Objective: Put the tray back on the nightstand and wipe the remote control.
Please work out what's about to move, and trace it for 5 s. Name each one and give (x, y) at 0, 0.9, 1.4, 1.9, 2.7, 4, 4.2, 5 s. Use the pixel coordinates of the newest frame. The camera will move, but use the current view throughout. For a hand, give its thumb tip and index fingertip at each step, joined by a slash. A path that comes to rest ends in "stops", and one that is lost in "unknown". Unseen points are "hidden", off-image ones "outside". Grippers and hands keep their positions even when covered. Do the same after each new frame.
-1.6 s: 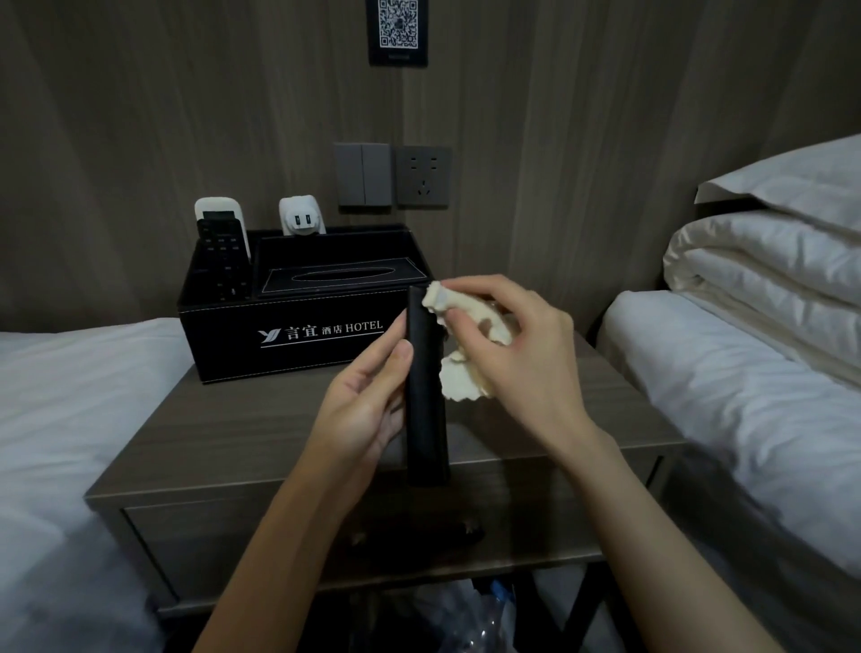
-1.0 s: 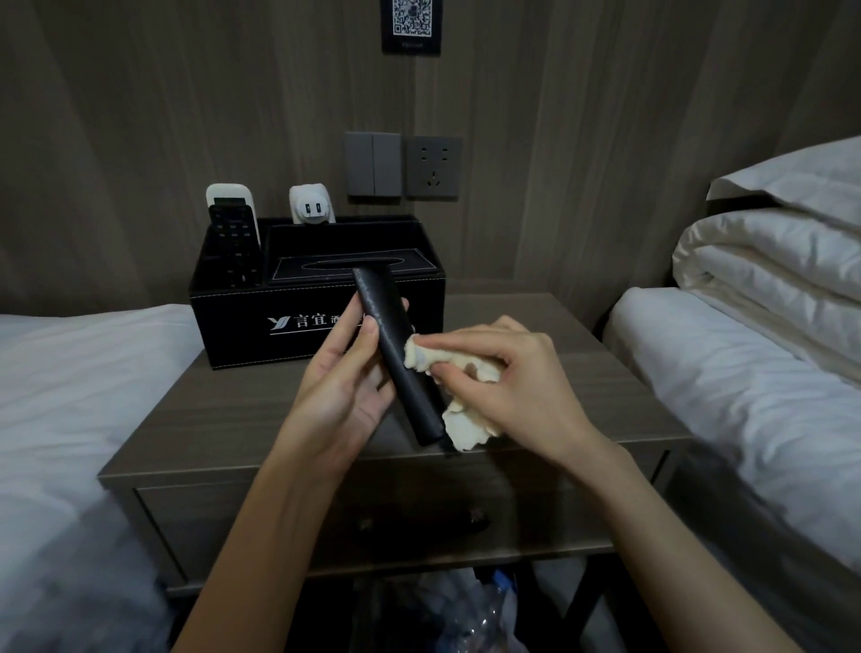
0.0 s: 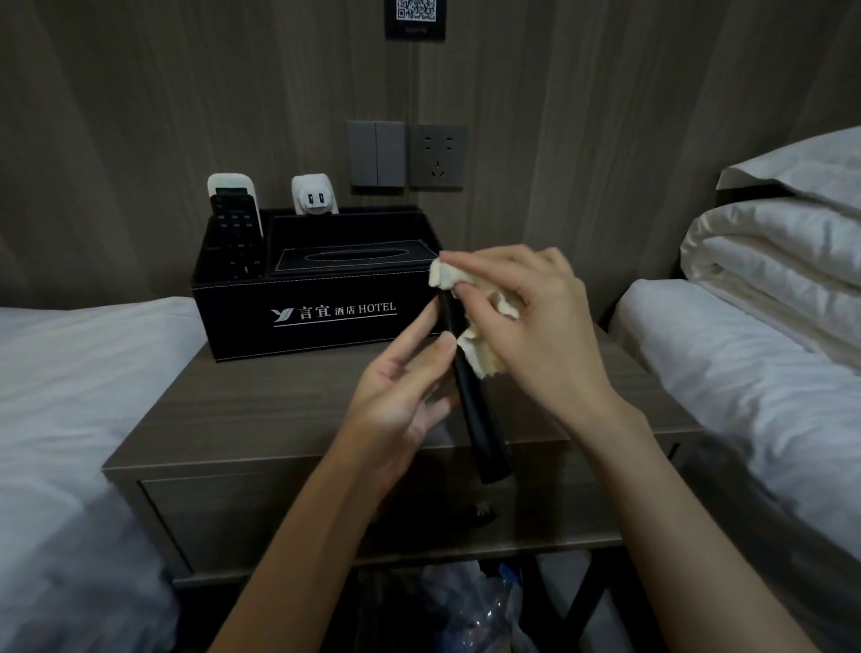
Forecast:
slim black remote with plain back: (471, 384) (364, 330) (301, 328) (298, 336) (497, 279) (573, 335) (582, 342) (582, 342)
black remote with white stickers: (237, 238) (237, 238) (237, 238) (237, 238) (237, 238) (237, 238) (237, 238) (204, 240)
cream dotted cloth: (474, 312) (465, 410) (461, 358) (425, 394) stops
left hand: (454, 350)/(452, 300) (346, 309)/(325, 275) (267, 305)/(243, 275) (245, 308)/(213, 272) (410, 327)/(388, 273) (333, 335)/(314, 273) (278, 336)/(257, 276) (238, 338)/(214, 274)
right hand: (460, 285)/(443, 251) (436, 387)/(404, 368) (436, 331)/(413, 305) (319, 381)/(293, 304) (515, 313)/(525, 257) (484, 274)/(480, 244) (413, 272)/(409, 240) (218, 228)/(212, 196)

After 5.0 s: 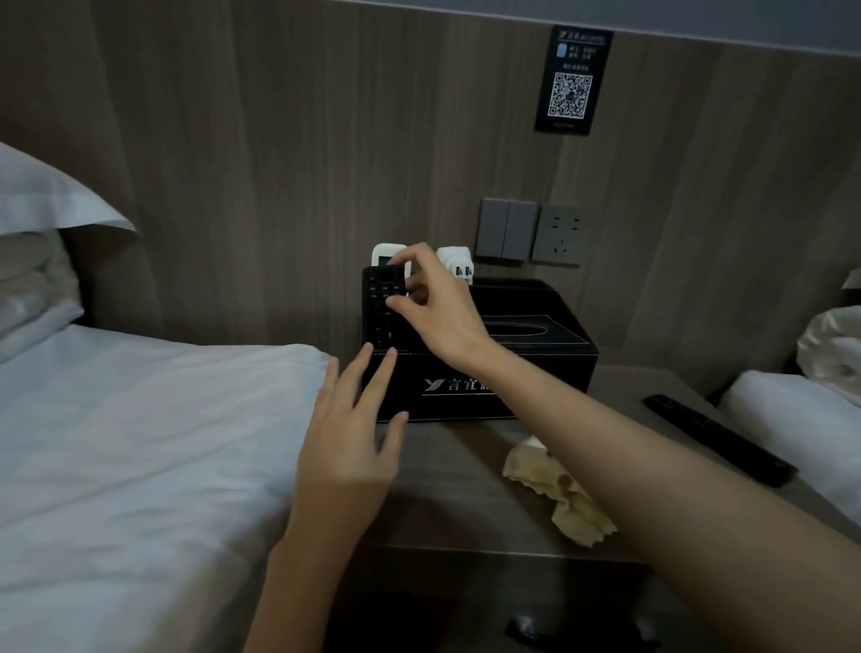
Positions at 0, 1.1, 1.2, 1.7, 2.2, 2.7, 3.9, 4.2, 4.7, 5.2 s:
black remote with white stickers: (383, 310) (516, 392) (514, 393) (557, 417) (602, 448) (641, 463) (559, 406) (653, 462) (596, 414) (571, 402)
cream dotted cloth: (558, 489) (558, 489) (552, 473) (636, 473) (703, 405) (657, 391) (641, 451) (677, 394) (623, 467) (667, 494)
left hand: (404, 409)/(392, 344) (523, 409)/(519, 385) (520, 408)/(517, 381) (566, 434)/(552, 401) (587, 446)/(601, 411) (636, 474)/(636, 417) (559, 422)/(544, 360) (662, 486)/(648, 415) (603, 434)/(574, 366) (598, 428)/(546, 357)
right hand: (393, 298)/(394, 269) (568, 412)/(551, 391) (546, 462)/(530, 434) (651, 454)/(670, 455) (746, 372)/(737, 374) (682, 390)/(673, 340) (662, 447)/(635, 397) (701, 388)/(702, 337) (633, 465)/(618, 420) (679, 493)/(652, 469)

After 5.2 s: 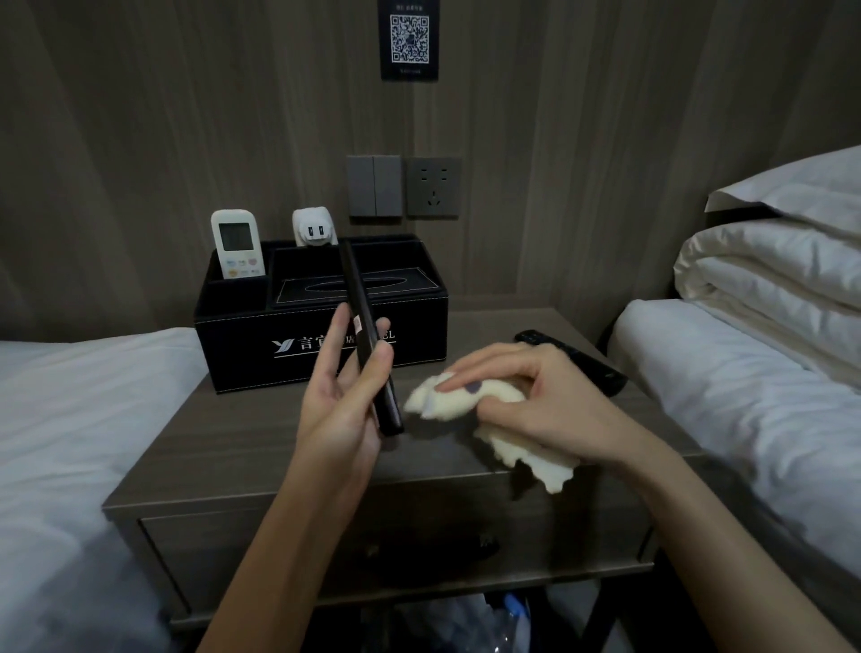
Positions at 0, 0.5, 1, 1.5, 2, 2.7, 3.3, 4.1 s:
black remote with white stickers: (369, 338) (397, 373) (424, 381) (375, 367) (338, 350) (386, 360) (321, 338) (437, 369)
cream dotted cloth: (491, 415) (516, 396) (483, 331) (419, 396) (457, 382) (437, 399) (507, 402) (498, 431)
left hand: (388, 358)/(357, 301) (432, 382)/(399, 335) (419, 371)/(419, 322) (370, 359)/(367, 308) (340, 350)/(319, 289) (400, 371)/(382, 308) (322, 334)/(289, 285) (461, 360)/(406, 299)
right hand: (473, 408)/(439, 389) (502, 385)/(482, 355) (477, 317)/(462, 268) (425, 401)/(385, 353) (455, 380)/(419, 343) (429, 383)/(391, 328) (502, 394)/(461, 373) (447, 443)/(461, 398)

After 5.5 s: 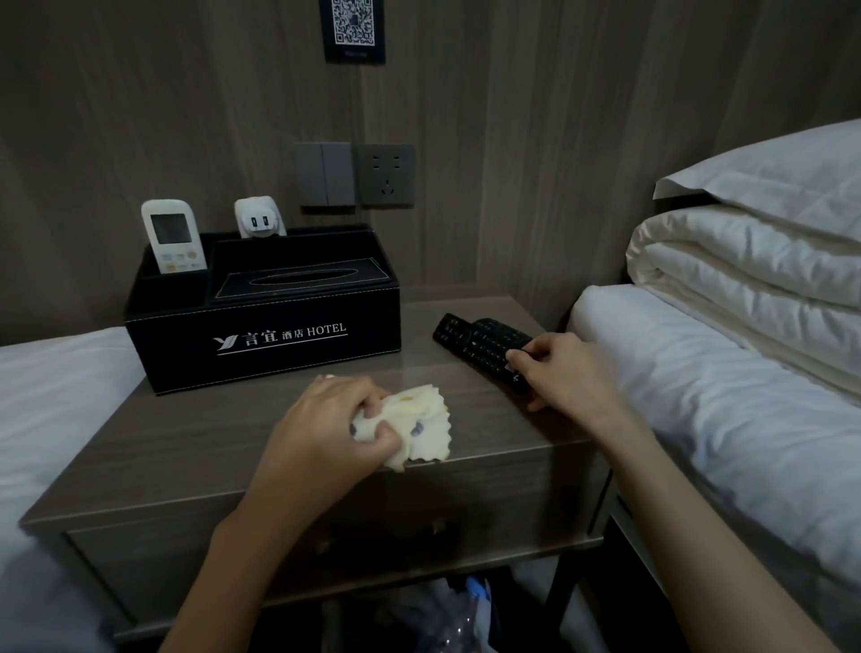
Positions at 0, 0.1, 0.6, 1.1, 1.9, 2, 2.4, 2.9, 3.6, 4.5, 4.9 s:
black remote with white stickers: (490, 354) (484, 355) (462, 355) stops
white air conditioner remote: (176, 248) (176, 248) (176, 248) (176, 248) (163, 239) (146, 218) (153, 266) (131, 398) (111, 387) (340, 379) (322, 359)
cream dotted cloth: (401, 423) (387, 421) (285, 415) (123, 425) (69, 425) (83, 424) (24, 442) (24, 442) (221, 417) (344, 299) (341, 360)
left hand: (387, 427)/(368, 427) (370, 425)/(356, 420) (278, 414)/(322, 390) (211, 411)/(239, 388) (206, 412)/(232, 388) (221, 409)/(234, 386) (134, 376)/(152, 374) (83, 377)/(164, 343) (60, 365)/(98, 310) (327, 360)/(331, 299) (306, 342)/(302, 288)
right hand: (508, 347)/(515, 360) (504, 352)/(513, 358) (461, 336)/(460, 318) (224, 268)/(208, 225) (161, 210)/(152, 181) (152, 178)/(141, 145) (149, 165)/(141, 118) (150, 284)/(131, 255) (267, 414)/(248, 390) (372, 324)/(354, 252) (371, 383)/(330, 316)

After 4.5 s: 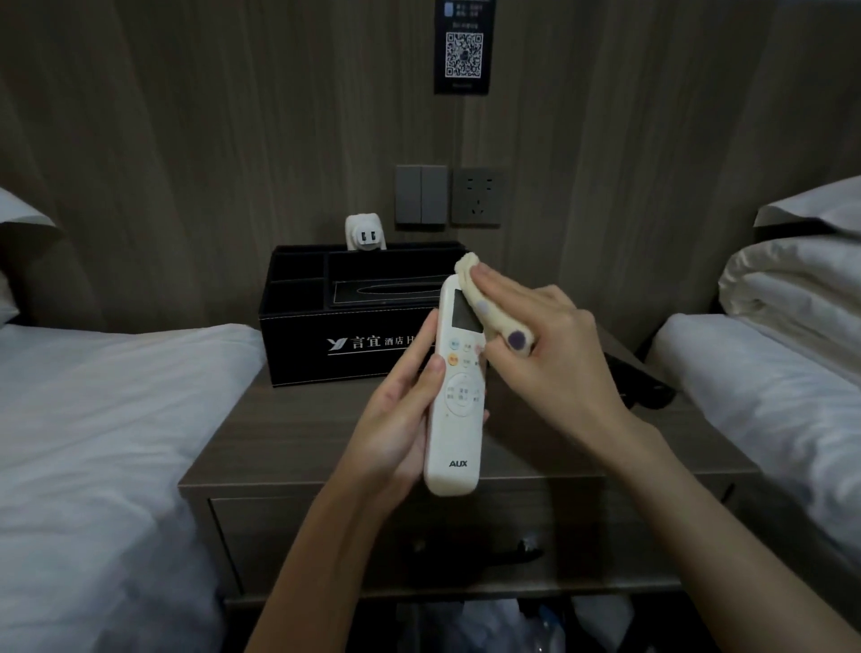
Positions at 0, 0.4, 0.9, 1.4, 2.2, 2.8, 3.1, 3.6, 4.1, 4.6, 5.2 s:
white air conditioner remote: (457, 385) (440, 365) (363, 337) (483, 385) (435, 370) (381, 350) (419, 361) (411, 362) (422, 356) (425, 370) (460, 403)
cream dotted cloth: (491, 310) (482, 366) (461, 456) (549, 304) (482, 395) (528, 386) (526, 401) (599, 418) (599, 418) (599, 418) (559, 331)
left hand: (450, 366)/(452, 310) (429, 348)/(425, 298) (346, 323)/(321, 282) (478, 363)/(477, 311) (417, 346)/(410, 303) (365, 329)/(350, 287) (419, 346)/(402, 293) (431, 347)/(378, 298) (400, 329)/(391, 278) (411, 346)/(406, 292) (455, 368)/(440, 305)
right hand: (487, 336)/(476, 267) (481, 392)/(451, 325) (471, 470)/(423, 434) (534, 328)/(527, 239) (469, 407)/(435, 347) (530, 386)/(489, 363) (507, 414)/(484, 366) (429, 413)/(427, 370) (459, 393)/(447, 366) (523, 374)/(520, 341) (549, 335)/(533, 282)

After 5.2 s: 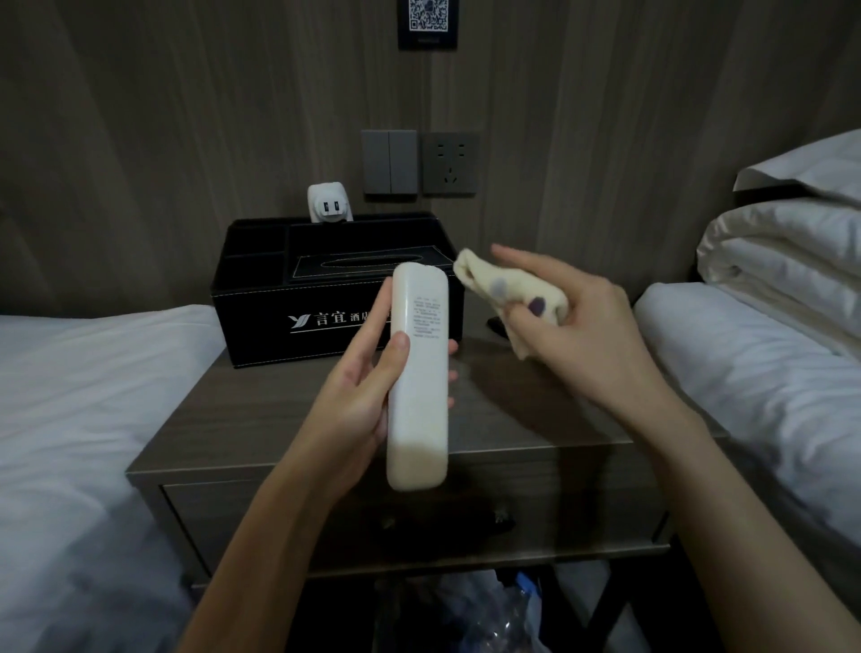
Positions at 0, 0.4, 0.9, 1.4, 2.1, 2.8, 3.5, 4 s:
white air conditioner remote: (418, 376) (427, 388) (370, 352) (323, 343) (440, 381) (358, 350) (414, 376) (391, 375)
cream dotted cloth: (511, 294) (471, 308) (415, 367) (431, 424) (464, 305) (422, 413) (489, 313) (410, 355)
left hand: (412, 340)/(397, 273) (426, 351)/(425, 288) (345, 315)/(328, 263) (290, 309)/(266, 270) (428, 345)/(428, 283) (334, 316)/(314, 266) (420, 344)/(396, 290) (385, 329)/(376, 306)
right hand: (512, 303)/(495, 247) (473, 328)/(452, 252) (433, 389)/(378, 323) (441, 430)/(384, 397) (476, 321)/(443, 249) (440, 424)/(374, 378) (486, 325)/(452, 263) (427, 364)/(378, 312)

